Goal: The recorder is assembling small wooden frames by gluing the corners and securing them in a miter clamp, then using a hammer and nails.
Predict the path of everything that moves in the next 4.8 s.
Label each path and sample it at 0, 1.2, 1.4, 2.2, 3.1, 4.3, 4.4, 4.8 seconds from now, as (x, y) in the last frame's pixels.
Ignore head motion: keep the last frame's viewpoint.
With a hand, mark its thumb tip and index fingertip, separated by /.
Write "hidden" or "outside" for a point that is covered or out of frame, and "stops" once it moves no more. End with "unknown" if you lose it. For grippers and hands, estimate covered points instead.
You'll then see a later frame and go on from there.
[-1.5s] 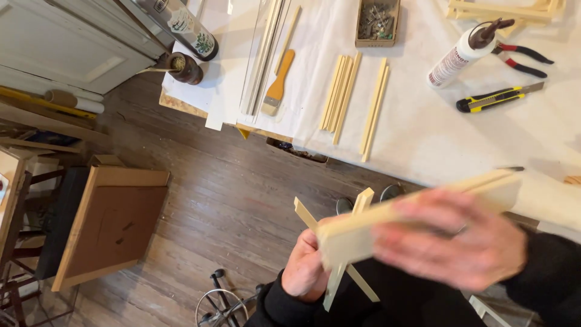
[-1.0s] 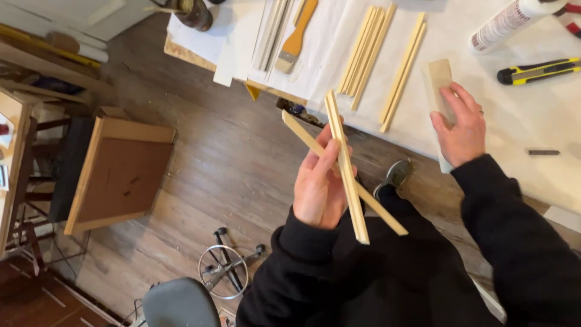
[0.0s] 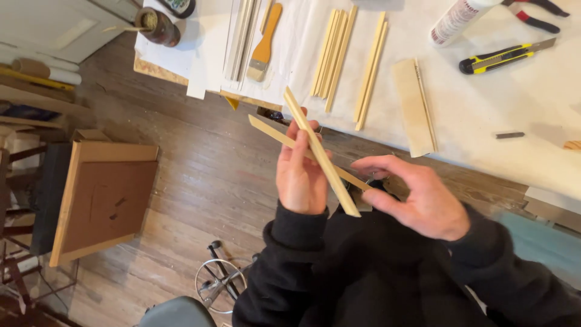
long mitered wooden strip: (320, 153) (368, 145) (373, 145) (374, 185) (437, 137) (500, 123) (500, 124) (487, 124)
short mitered wooden strip: (313, 155) (357, 142) (363, 140) (386, 181) (449, 133) (519, 119) (516, 119) (502, 120)
left hand: (300, 135)/(299, 112) (358, 140)/(362, 114) (367, 146)/(359, 110) (398, 183)/(397, 154) (452, 139)/(472, 104) (551, 100)/outside (548, 100)/(578, 76) (537, 100)/(561, 74)
right hand: (367, 192)/(358, 166) (371, 189)/(371, 177) (375, 191)/(374, 180) (412, 170)/(426, 145) (468, 131)/(480, 103) (551, 121)/(555, 90) (542, 117)/(553, 87) (523, 113)/(530, 91)

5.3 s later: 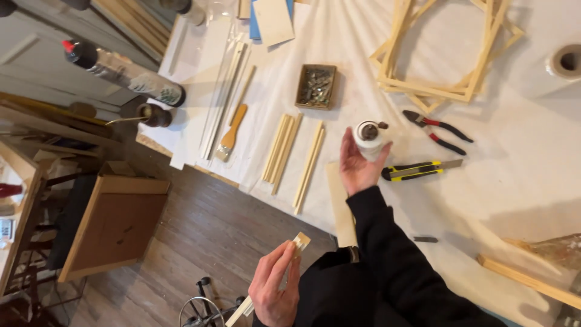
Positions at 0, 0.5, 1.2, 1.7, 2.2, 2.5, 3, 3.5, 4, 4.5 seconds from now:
long mitered wooden strip: (267, 282) (231, 291) (189, 306) (197, 298) (206, 291) (206, 288) (212, 284) (222, 282) (222, 275) (222, 261)
short mitered wooden strip: (277, 278) (240, 286) (198, 303) (207, 299) (215, 293) (217, 290) (224, 286) (233, 284) (234, 274) (231, 263)
white glue bottle with brown nozzle: (369, 140) (436, 92) (298, 184) (313, 177) (318, 192) (319, 192) (334, 191) (370, 100) (368, 90) (368, 91)
left hand: (297, 256)/(291, 243) (259, 262)/(250, 252) (215, 283)/(202, 272) (236, 292)/(222, 275) (245, 284)/(236, 266) (246, 282)/(238, 262) (253, 278)/(246, 260) (262, 274)/(256, 255) (260, 261)/(250, 242) (258, 257)/(250, 237)
right hand: (393, 143)/(354, 129) (364, 128)/(378, 111) (280, 196)/(291, 169) (301, 210)/(312, 173) (302, 219)/(328, 175) (303, 214)/(329, 175) (319, 209)/(347, 172) (347, 102)/(363, 84) (355, 109)/(358, 108) (308, 232)/(281, 220)

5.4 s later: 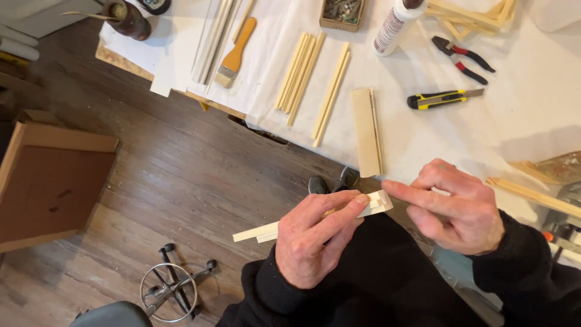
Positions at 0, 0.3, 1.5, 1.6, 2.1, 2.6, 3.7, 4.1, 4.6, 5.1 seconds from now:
long mitered wooden strip: (310, 217) (311, 223) (310, 239) (313, 240) (336, 251) (459, 249) outside outside outside outside
short mitered wooden strip: (324, 223) (326, 230) (324, 247) (325, 250) (347, 263) (476, 263) outside (568, 224) stops
paint-stained triangular plate: (554, 169) (554, 169) (554, 169) (554, 169) (554, 169) (554, 169) (554, 169) (554, 169) (554, 169) outside
left hand: (354, 219)/(363, 196) (355, 227)/(364, 204) (355, 241)/(363, 220) (354, 245)/(359, 222) (376, 262)/(383, 241) (494, 273)/(521, 257) outside (564, 229)/(564, 221) (560, 216)/(555, 205) (564, 199)/(555, 195)
right hand: (411, 204)/(390, 185) (420, 208)/(396, 189) (426, 244)/(403, 207) (433, 248)/(407, 219) (452, 276)/(434, 239) (564, 290)/(548, 260) outside outside outside outside

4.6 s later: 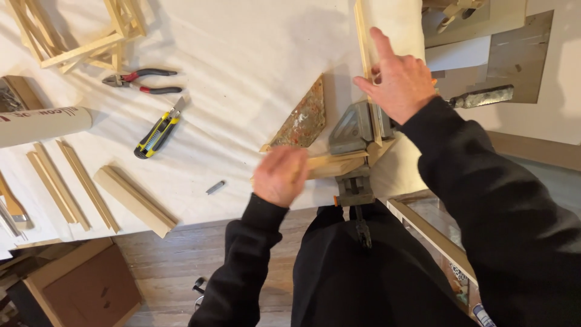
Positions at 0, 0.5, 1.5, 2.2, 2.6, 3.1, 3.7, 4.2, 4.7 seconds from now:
long mitered wooden strip: (369, 71) (365, 71) (364, 58) (355, 73) stops
short mitered wooden strip: (325, 159) (325, 159) (317, 157) (318, 162) (318, 163) (321, 155) (312, 156) (316, 156) (318, 153)
paint-stained triangular plate: (304, 120) (334, 111) (345, 121) (338, 122) stops
black clamp screw handle: (363, 233) (363, 233) (363, 233) (363, 233) (363, 233) (351, 228) (342, 234) (343, 232) (345, 227)
left hand: (309, 160)/(304, 149) (306, 140)/(310, 132) (313, 165)/(303, 137) (280, 179)/(293, 156) (284, 180)/(290, 162) (318, 174)/(331, 163) (336, 172)/(334, 165) (338, 171)/(336, 164) (340, 170)/(338, 162)
right hand: (359, 79)/(379, 30) (367, 82)/(379, 36) (373, 84)/(387, 30) (363, 144)/(317, 93) (369, 146)/(351, 88) (357, 235)/(365, 214) (355, 224)/(340, 221) (349, 233)/(338, 227) (347, 233)/(344, 223)

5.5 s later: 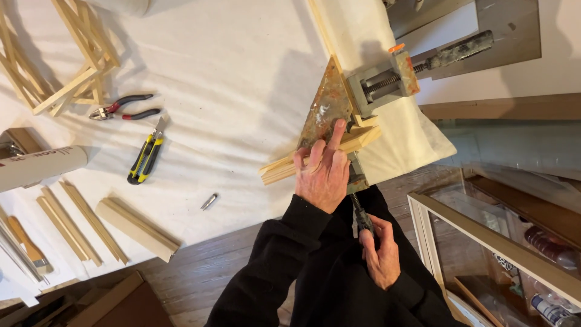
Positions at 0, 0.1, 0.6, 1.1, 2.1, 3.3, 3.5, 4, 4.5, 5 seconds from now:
left hand: (343, 157)/(338, 163) (341, 158)/(338, 162) (345, 158)/(340, 163) (346, 160)/(344, 155) (360, 149)/(360, 122) (358, 149)/(359, 122) (358, 149)/(358, 123) (359, 154)/(359, 126) (356, 152)/(356, 127) (355, 152)/(355, 128)
right hand: (365, 232)/(368, 218) (362, 232)/(368, 219) (377, 223)/(355, 226) (400, 190)/(400, 186) (333, 44)/(340, 25) (458, 50)/(450, 54) (459, 58)/(449, 42) (459, 62)/(445, 54) (448, 58)/(436, 61) (432, 79)/(433, 60)

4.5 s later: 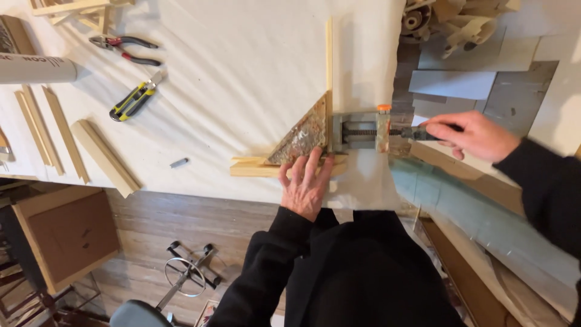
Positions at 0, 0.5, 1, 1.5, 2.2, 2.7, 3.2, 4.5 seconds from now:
short mitered wooden strip: (286, 163) (286, 163) (286, 163) (286, 163) (273, 166) (276, 165) (271, 162) (270, 163)
black clamp screw handle: hidden hidden (305, 238) (296, 234) hidden hidden (294, 248) hidden
worn gray-black clamp screw handle: (438, 133) (425, 132) (397, 131) stops
left hand: (319, 175)/(327, 155) (319, 174)/(327, 155) (315, 174)/(323, 159) (304, 177)/(314, 166) (225, 161)/(237, 150) (237, 161)/(250, 155) stops
right hand: (431, 126)/(423, 121) (411, 137)/(419, 121) (330, 237)/(317, 233) (292, 233)/(291, 234) (259, 196)/(308, 180) (270, 187)/(301, 172) (266, 188)/(297, 170) (290, 193)/(290, 171)

